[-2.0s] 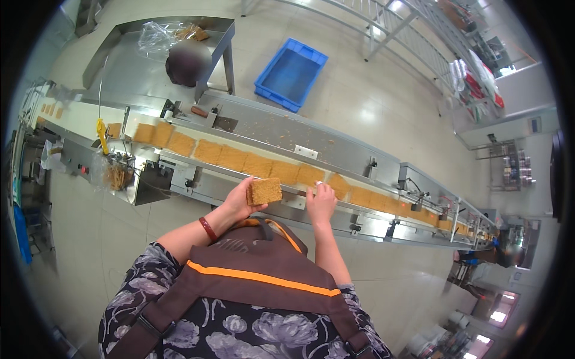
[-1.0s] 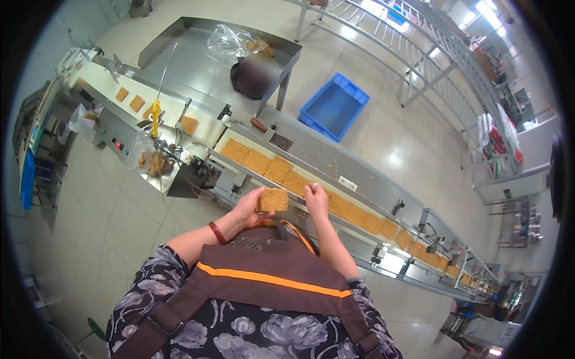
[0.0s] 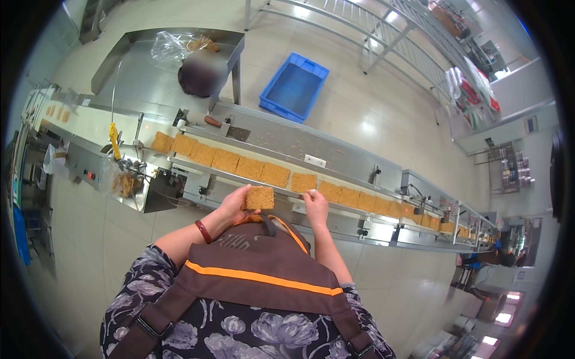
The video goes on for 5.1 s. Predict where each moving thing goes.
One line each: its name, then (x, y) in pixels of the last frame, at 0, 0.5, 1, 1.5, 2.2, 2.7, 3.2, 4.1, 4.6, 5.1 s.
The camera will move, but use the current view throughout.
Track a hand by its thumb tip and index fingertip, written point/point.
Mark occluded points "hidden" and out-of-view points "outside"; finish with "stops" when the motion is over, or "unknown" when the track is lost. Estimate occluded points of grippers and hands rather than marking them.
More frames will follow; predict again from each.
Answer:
square golden cracker: (260, 197) (263, 198) (250, 181) (253, 167) hidden hidden hidden hidden hidden hidden
square golden cracker: hidden hidden (228, 198) (215, 198) (196, 163) (194, 151) hidden hidden hidden hidden
left hand: (248, 185)/(257, 189) (249, 189)/(253, 188) (218, 188)/(225, 188) (203, 190)/(210, 189) (191, 161)/(190, 154) (190, 153)/(186, 144) (212, 168)/(205, 152) (214, 166)/(209, 151) (176, 151)/(178, 144) (212, 155)/(215, 147)
right hand: (306, 194)/(306, 193) (275, 200)/(275, 196) (261, 184)/(261, 186) (241, 166)/(243, 168) (275, 192)/(276, 190) (272, 203)/(273, 201) (271, 201)/(272, 199) (277, 208)/(278, 205) (275, 206)/(275, 204) (265, 205)/(266, 203)

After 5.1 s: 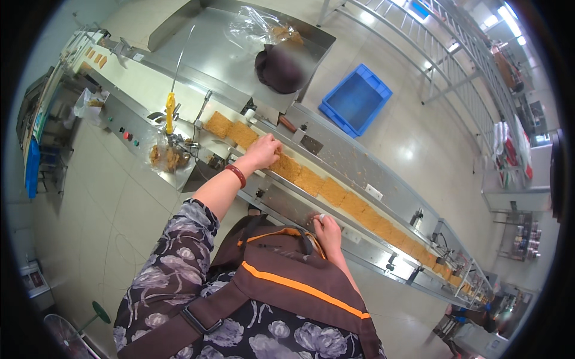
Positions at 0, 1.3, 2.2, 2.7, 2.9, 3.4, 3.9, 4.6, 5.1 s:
square golden cracker: hidden hidden hidden hidden hidden hidden hidden (331, 190) (345, 211)
left hand: (275, 157)/(279, 149) (286, 189)/(281, 173) (268, 169)/(262, 154) (276, 174)/(271, 162) (286, 184)/(282, 169) (277, 197)/(269, 194) (267, 185)/(263, 180) (328, 191)/(328, 183) (348, 204)/(349, 202)
right hand: (316, 221)/(317, 219) (339, 205)/(348, 197) (342, 218)/(345, 216) (341, 221)/(343, 218) (342, 220)/(345, 218) (349, 219)/(352, 223) (348, 219)/(352, 224) (350, 216)/(355, 214) (356, 204)/(355, 204)

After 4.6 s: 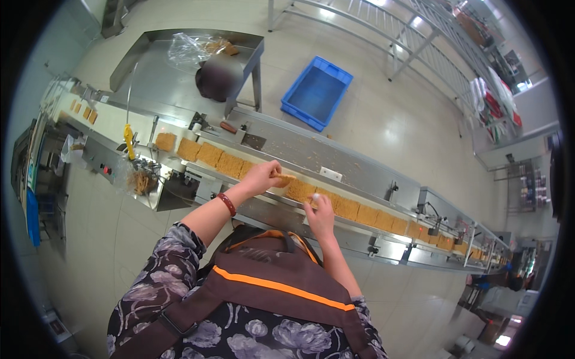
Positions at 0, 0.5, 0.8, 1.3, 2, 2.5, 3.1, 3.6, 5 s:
yellow air blow gun with long metal nozzle: (128, 135) (128, 135) (128, 135) (128, 135) (128, 135) (128, 135) (128, 135) (128, 135) (145, 135)
square golden cracker: (281, 180) (301, 198) (316, 205) (372, 208) (383, 221) hidden hidden hidden hidden
left hand: (279, 182)/(278, 175) (302, 190)/(303, 188) (317, 197)/(319, 195) (336, 205)/(334, 202) (307, 217)/(314, 200) (287, 216)/(290, 200) (225, 206)/(220, 200) (218, 144)/(249, 142) (138, 104)/(142, 106)
right hand: (308, 202)/(313, 200) (312, 190)/(313, 190) (327, 196)/(323, 200) (376, 213)/(375, 211) (387, 219)/(393, 220) (338, 207)/(340, 209) (317, 201)/(321, 209) (201, 182)/(203, 150) (264, 197)/(265, 190)

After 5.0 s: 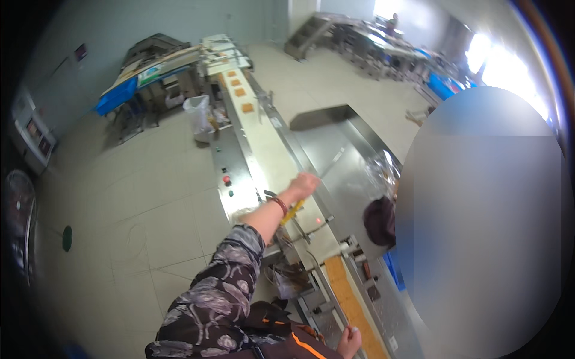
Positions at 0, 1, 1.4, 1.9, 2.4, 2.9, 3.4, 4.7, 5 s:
yellow air blow gun with long metal nozzle: (296, 206) outside outside outside hidden outside outside outside outside
left hand: (317, 181)/(316, 184) (391, 281)/(397, 279) (347, 266)/(347, 264) (347, 263)/(346, 259) (341, 276)/(342, 271) (317, 294)/(318, 288) (292, 322)/(293, 317) (314, 313)/(326, 305) (310, 316)/(327, 307)
right hand: (344, 332)/(349, 328) outside/(405, 357) outside outside unknown

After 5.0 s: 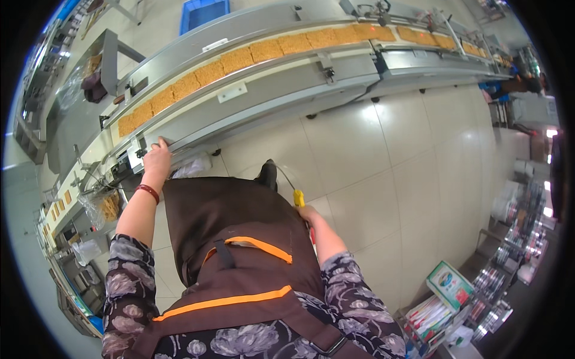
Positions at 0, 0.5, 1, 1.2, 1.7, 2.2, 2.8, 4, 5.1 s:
yellow air blow gun with long metal nozzle: (299, 199) (306, 213) (343, 228) (361, 257) (401, 173) (240, 213) (279, 170) (241, 169) (324, 185)
left hand: (171, 155)/(158, 137) (169, 155)/(159, 137) (170, 155)/(158, 137) (169, 157)/(157, 138) (168, 159)/(158, 139) (174, 158)/(167, 141) (181, 154)/(177, 135) stops
right hand: (292, 206)/(297, 214) (299, 221)/(304, 232) (333, 230)/(328, 234) (355, 248)/(349, 250) (393, 171)/(387, 178) (243, 219)/(253, 217) (282, 178)/(295, 178) (244, 176)/(253, 168) (317, 194)/(319, 199)

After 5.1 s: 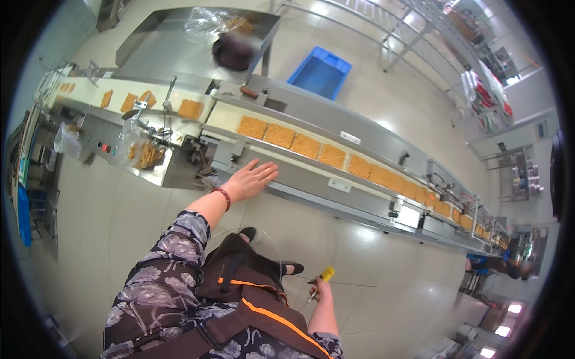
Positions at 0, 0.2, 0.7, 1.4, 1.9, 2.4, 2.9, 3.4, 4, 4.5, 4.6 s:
yellow air blow gun with long metal nozzle: (327, 275) (382, 298) (367, 235) (318, 295) (319, 306) (342, 294) (342, 300) (346, 296) (366, 317) (331, 301) (331, 305)
square golden cracker: hidden hidden hidden hidden (270, 125) (309, 131) (338, 129) (283, 129) hidden hidden hidden
left hand: (262, 185)/(276, 172) (263, 183)/(276, 168) (270, 177)/(270, 163) (252, 147)/(244, 140) (270, 139)/(255, 125) (302, 129)/(304, 133) (331, 125)/(333, 127) (278, 124)/(276, 120) (284, 137)/(278, 128) (252, 133)/(244, 126) (247, 131)/(238, 125)
right hand: (318, 278)/(317, 282) (371, 293)/(366, 295) (364, 247)/(370, 248) (317, 303)/(323, 303) (313, 313)/(319, 316) (336, 301)/(336, 306) (337, 307)/(337, 311) (340, 301)/(340, 305) (357, 314)/(352, 316) (323, 303)/(318, 305) (322, 305)/(317, 307)

